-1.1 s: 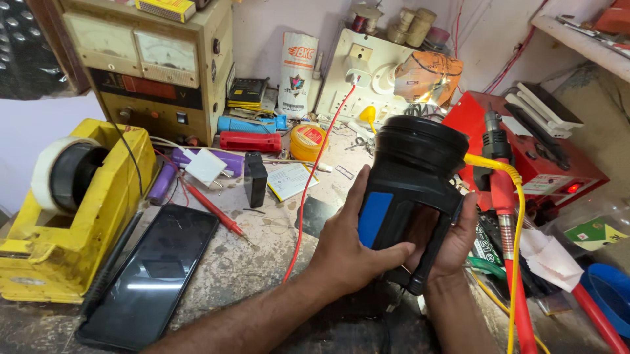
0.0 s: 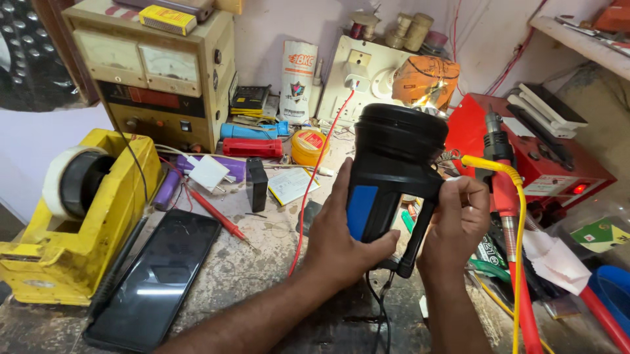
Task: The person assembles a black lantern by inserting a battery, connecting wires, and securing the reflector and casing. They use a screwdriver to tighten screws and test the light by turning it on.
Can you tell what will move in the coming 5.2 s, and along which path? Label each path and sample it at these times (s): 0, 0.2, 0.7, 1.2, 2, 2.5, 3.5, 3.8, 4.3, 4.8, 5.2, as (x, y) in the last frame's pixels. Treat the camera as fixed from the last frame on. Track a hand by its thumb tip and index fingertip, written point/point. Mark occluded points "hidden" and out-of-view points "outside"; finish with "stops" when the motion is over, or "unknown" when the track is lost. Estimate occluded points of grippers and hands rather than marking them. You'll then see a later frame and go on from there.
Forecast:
black and blue lantern: (394, 185) (395, 186) (389, 181) (397, 188) (388, 192) (378, 192) (390, 186) (405, 182) (409, 182) (408, 183) (413, 175)
left hand: (395, 235)/(341, 155) (396, 238)/(342, 158) (394, 230)/(339, 161) (391, 240)/(355, 167) (392, 239)/(334, 171) (386, 234)/(337, 175) (401, 245)/(338, 176) (416, 266)/(353, 179) (407, 259)/(356, 179) (409, 256)/(354, 178) (411, 269)/(358, 182)
right hand: (452, 183)/(453, 187) (451, 187)/(447, 192) (448, 192)/(444, 182) (442, 201)/(454, 166) (441, 181)/(448, 190) (432, 175)/(450, 173) (446, 178)/(456, 175) (460, 181)/(469, 180) (480, 190)/(488, 184) (469, 184)/(482, 183) (454, 184)/(426, 174)

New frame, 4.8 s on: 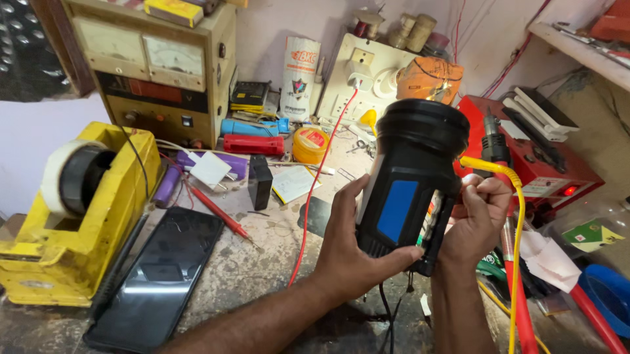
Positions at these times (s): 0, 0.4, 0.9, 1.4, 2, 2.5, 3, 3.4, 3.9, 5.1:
black and blue lantern: (413, 184) (418, 176) (412, 171) (382, 182) (386, 189) (401, 188) (404, 183) (424, 192) (460, 200) (460, 201)
left hand: (416, 256)/(362, 178) (417, 269)/(368, 183) (394, 243)/(366, 165) (381, 229)/(365, 184) (371, 235)/(363, 183) (386, 239)/(363, 178) (386, 240)/(359, 176) (396, 261)/(379, 180) (414, 294)/(404, 186) (412, 293)/(402, 186)
right hand: (471, 186)/(484, 185) (456, 186)/(428, 175) (465, 187)/(450, 173) (423, 209)/(436, 172) (423, 209)/(430, 168) (459, 207)/(447, 174) (466, 211)/(446, 180) (498, 203)/(454, 200) (508, 217)/(490, 230) (507, 227)/(490, 227)

